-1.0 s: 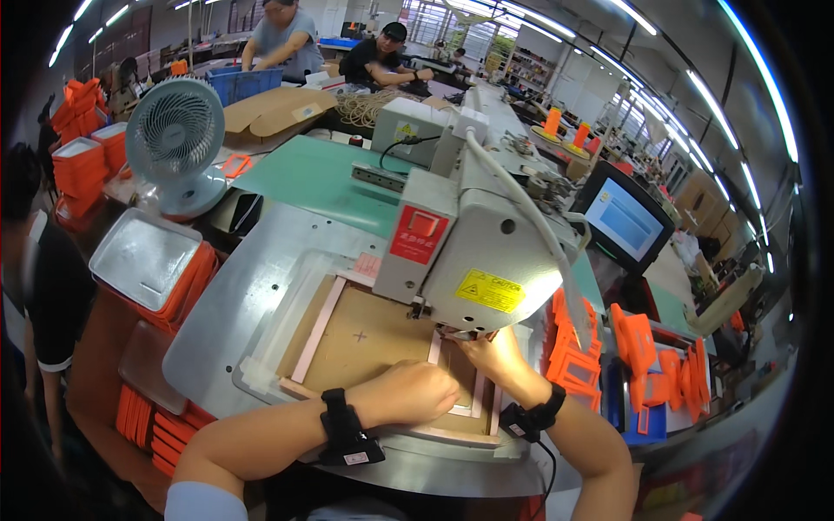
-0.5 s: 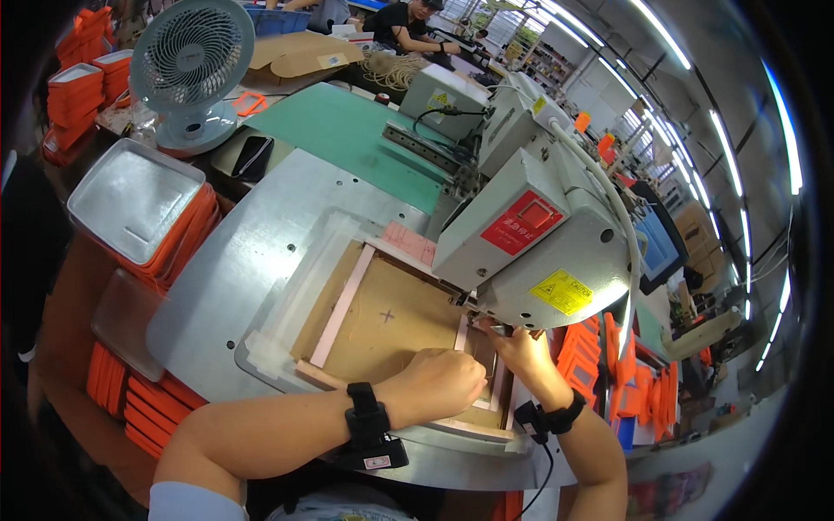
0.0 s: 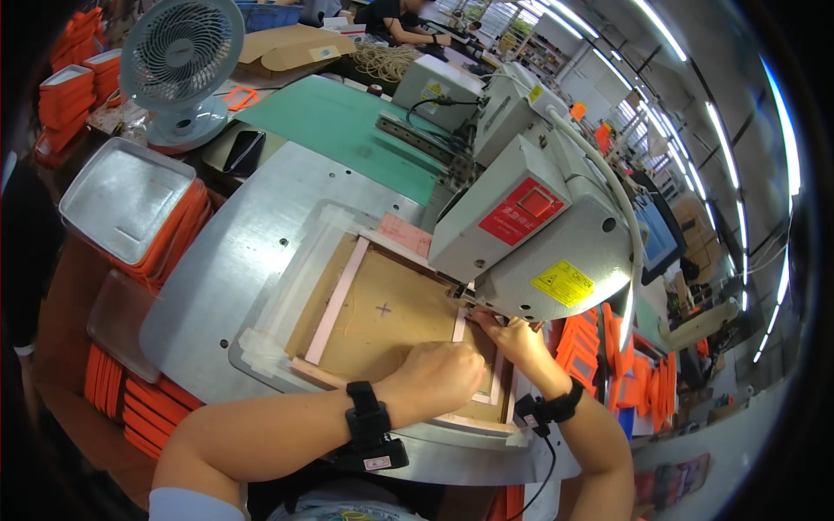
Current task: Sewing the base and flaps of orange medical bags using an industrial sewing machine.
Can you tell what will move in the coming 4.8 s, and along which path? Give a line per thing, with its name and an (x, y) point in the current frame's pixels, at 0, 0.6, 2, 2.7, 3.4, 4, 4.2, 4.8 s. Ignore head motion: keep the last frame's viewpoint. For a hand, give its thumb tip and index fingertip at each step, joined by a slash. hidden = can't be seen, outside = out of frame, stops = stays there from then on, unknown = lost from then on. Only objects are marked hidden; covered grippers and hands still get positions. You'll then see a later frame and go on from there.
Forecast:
small metal thread snips: (499, 318) (502, 323) (501, 326) (491, 327) (488, 333) (487, 324) (488, 323) (480, 320)
left hand: (473, 374)/(460, 379) (467, 376)/(460, 378) (462, 375)/(456, 377) (466, 370)/(453, 375) (460, 349)/(445, 354) (448, 351)/(442, 354) (464, 352)/(447, 357) (450, 337)/(451, 330)

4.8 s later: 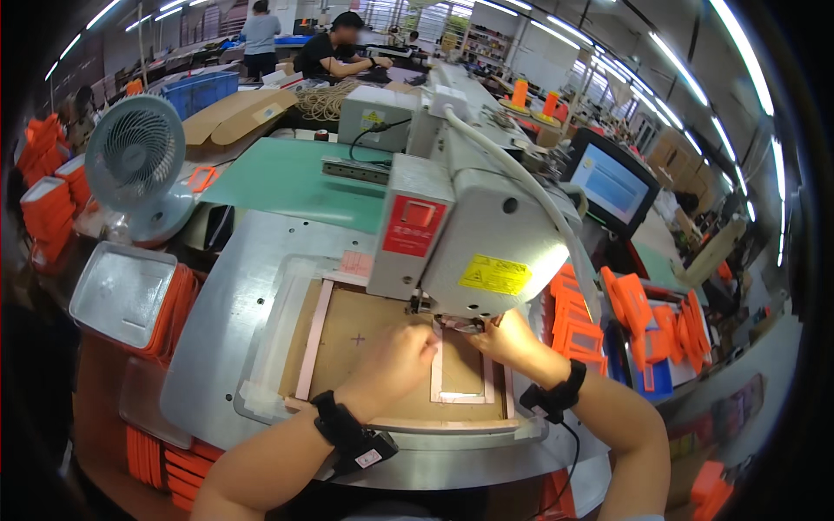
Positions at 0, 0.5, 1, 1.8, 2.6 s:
small metal thread snips: (464, 326) (462, 314) (433, 287) (428, 288) (421, 296)
left hand: (434, 349)/(435, 343) (422, 330)/(412, 328) (429, 320)/(401, 326) (405, 326)/(398, 322) (405, 321)/(395, 320)
right hand: (460, 328)/(455, 313) (462, 326)/(451, 325) (439, 310)/(431, 310) (423, 312)/(418, 308) (422, 313)/(422, 314)

